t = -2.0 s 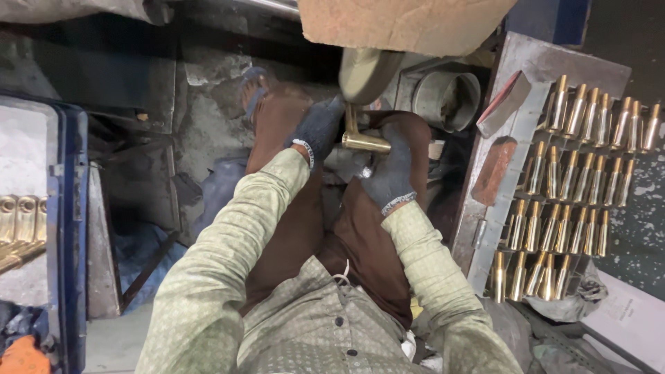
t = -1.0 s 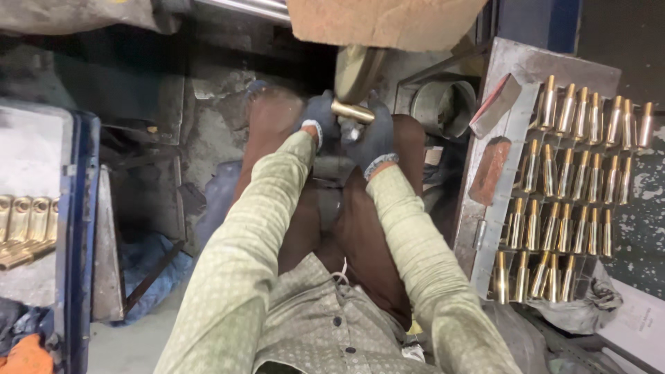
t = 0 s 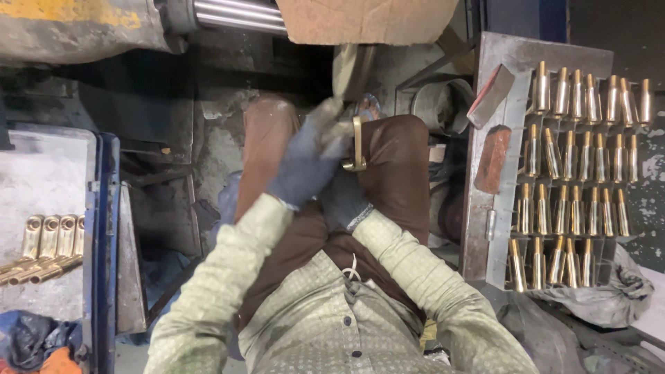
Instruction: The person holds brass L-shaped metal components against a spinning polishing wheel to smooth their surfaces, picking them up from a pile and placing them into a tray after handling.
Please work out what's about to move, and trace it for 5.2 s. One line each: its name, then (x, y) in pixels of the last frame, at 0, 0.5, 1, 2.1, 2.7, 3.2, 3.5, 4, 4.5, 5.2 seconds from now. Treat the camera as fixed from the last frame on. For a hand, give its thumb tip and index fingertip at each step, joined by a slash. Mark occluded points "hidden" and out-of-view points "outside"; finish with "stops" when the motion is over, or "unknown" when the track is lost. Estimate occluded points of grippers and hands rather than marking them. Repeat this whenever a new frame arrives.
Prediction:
brass L-shaped component: (357, 154) (349, 143) (342, 128) (356, 154) (344, 123) (339, 116) (345, 129) (339, 126) (332, 130) (362, 103)
left hand: (346, 139)/(338, 107) (332, 109)/(328, 89) (302, 84)/(327, 89) (306, 95)/(333, 102) (301, 86)/(324, 88) (303, 78)/(319, 81) (294, 90)/(324, 96) (292, 89)/(317, 93) (323, 93)/(336, 94) (339, 105)/(350, 110)
right hand: (316, 182)/(316, 172) (306, 163)/(309, 149) (310, 121)/(310, 118) (320, 172)/(321, 173) (320, 147)/(323, 148) (326, 144)/(326, 141) (330, 162)/(337, 164) (325, 147)/(333, 146) (318, 160)/(327, 147) (362, 120)/(373, 115)

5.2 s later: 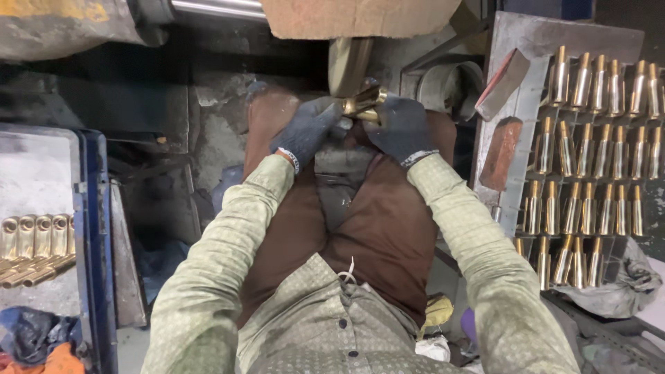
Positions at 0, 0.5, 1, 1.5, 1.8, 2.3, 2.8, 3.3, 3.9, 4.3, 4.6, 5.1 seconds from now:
brass L-shaped component: (364, 105) (356, 111) (363, 135) (373, 151) (345, 106) (344, 100) (357, 158) (288, 126) (328, 135) (341, 130) (345, 136) (366, 142)
short steel rod: (497, 215) (497, 215) (497, 215) (497, 215) (497, 215) (497, 215) (497, 215) (508, 210) (496, 212) (444, 173) (387, 172) (401, 152)
left hand: (339, 109)/(350, 112) (334, 104)/(345, 112) (326, 115)/(339, 123) (309, 129)/(337, 124) (288, 103)/(309, 97) (291, 98)/(305, 94) (337, 153)/(349, 152) (310, 132)/(317, 127) (327, 141)/(333, 127) (324, 124)/(336, 125) (319, 116)/(330, 114) (321, 114)/(328, 105)
right hand: (363, 122)/(376, 116) (352, 128)/(356, 108) (360, 160)/(359, 154) (370, 184)/(367, 168) (341, 120)/(340, 116) (345, 122)/(334, 118) (348, 179)/(356, 161) (485, 212)/(497, 211) (493, 209)/(495, 217) (457, 191)/(441, 192) (383, 175)/(388, 156) (397, 152)/(396, 134)

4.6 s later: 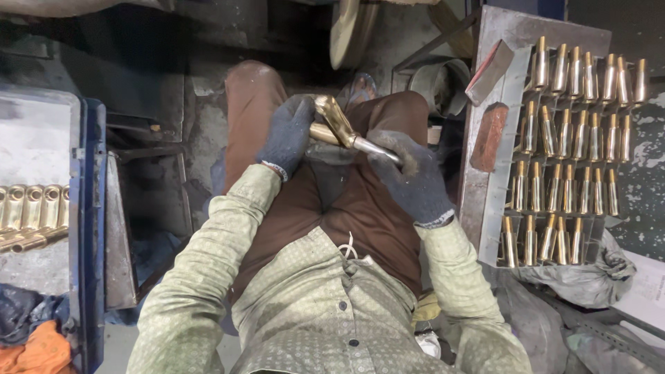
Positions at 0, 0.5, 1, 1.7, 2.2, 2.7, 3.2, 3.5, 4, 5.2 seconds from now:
brass L-shaped component: (335, 123) (355, 126) (345, 93) (336, 89) (358, 105) (354, 100) (358, 100) (350, 103) (349, 102) (346, 99)
short steel rod: (376, 151) (390, 135) (376, 97) (369, 94) (395, 111) (391, 103) (376, 102) (375, 103) (372, 103) (370, 97)
left hand: (310, 100)/(320, 101) (313, 96)/(319, 89) (306, 61)/(313, 60) (309, 59)/(316, 54) (321, 71)/(324, 64) (313, 75)/(317, 64) (317, 73)/(319, 63) (315, 72)/(319, 64) (313, 75)/(315, 67) (306, 73)/(313, 69)
right hand: (372, 153)/(377, 136) (384, 137)/(384, 119) (368, 101)/(366, 90) (375, 83)/(373, 98) (390, 115)/(390, 104) (375, 108)/(378, 99) (379, 103)/(379, 100) (379, 99)/(380, 104) (379, 88)/(378, 101) (374, 90)/(374, 88)

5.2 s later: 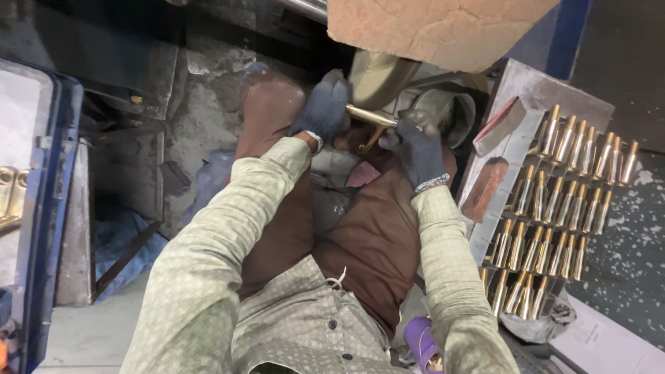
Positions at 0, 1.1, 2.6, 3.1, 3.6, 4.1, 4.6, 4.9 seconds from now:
brass L-shaped component: (373, 119) (381, 125) (353, 112) (364, 112) (390, 234) (572, 311) (550, 309) (534, 300)
short steel rod: (400, 125) (402, 128) (379, 115) (396, 121) (423, 261) (571, 331) (543, 334) (533, 326)
left hand: (340, 84)/(346, 80) (347, 91)/(352, 89) (326, 70)/(334, 71) (339, 76)/(349, 67) (388, 191)/(394, 166) (332, 172)/(333, 164) (334, 176)/(329, 160) (339, 180)/(335, 161)
right hand: (404, 118)/(404, 115) (413, 114)/(408, 128) (386, 112)/(386, 121) (403, 123)/(394, 121) (429, 255)/(412, 244) (581, 341)/(578, 330) (550, 341)/(549, 335) (539, 332)/(538, 328)

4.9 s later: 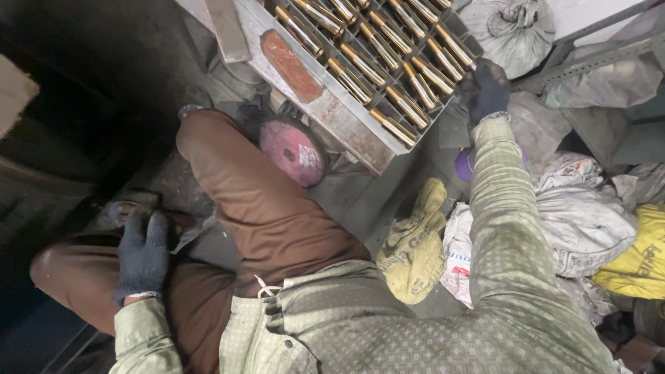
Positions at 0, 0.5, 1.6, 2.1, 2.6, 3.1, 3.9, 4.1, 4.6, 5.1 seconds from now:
brass L-shaped component: (454, 47) (409, 36) stops
short steel rod: (474, 68) (387, 82) (266, 70) (294, 90) stops
brass L-shaped component: hidden hidden hidden hidden hidden (112, 186) (106, 135) (105, 131) (111, 137) (158, 172)
left hand: (159, 217)/(148, 205) (153, 211)/(122, 200) outside outside unknown
right hand: (481, 66)/(479, 63) (383, 87)/(387, 75) (260, 77)/(263, 61) (253, 86)/(259, 70) (182, 115)/(179, 89) (146, 182)/(118, 161) (108, 157)/(129, 156) (100, 153)/(115, 158) (90, 143)/(89, 153) (175, 174)/(164, 170)

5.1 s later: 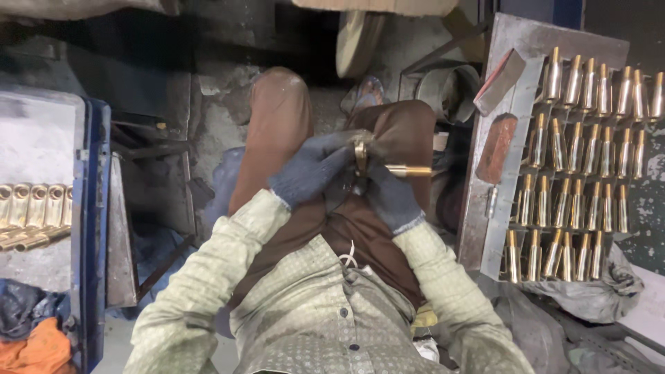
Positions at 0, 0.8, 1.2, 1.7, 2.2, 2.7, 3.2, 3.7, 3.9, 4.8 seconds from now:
brass L-shaped component: (379, 166) (353, 131) (372, 172) (400, 185) (386, 120) (366, 93) (361, 94) (365, 93) (363, 96) (396, 186)
left hand: (349, 150)/(363, 138) (337, 116)/(337, 113) (326, 148)/(335, 151) (347, 156)/(359, 155) (342, 107)/(352, 115) (322, 81)/(333, 98) (317, 76)/(331, 93) (322, 75)/(334, 96) (320, 74)/(333, 96) (350, 134)/(370, 143)
right hand: (369, 170)/(364, 160) (341, 132)/(336, 126) (365, 172)/(366, 172) (389, 187)/(403, 174) (397, 136)/(397, 128) (374, 102)/(371, 100) (370, 95)/(367, 98) (375, 90)/(371, 97) (374, 93)/(371, 98) (425, 189)/(412, 173)

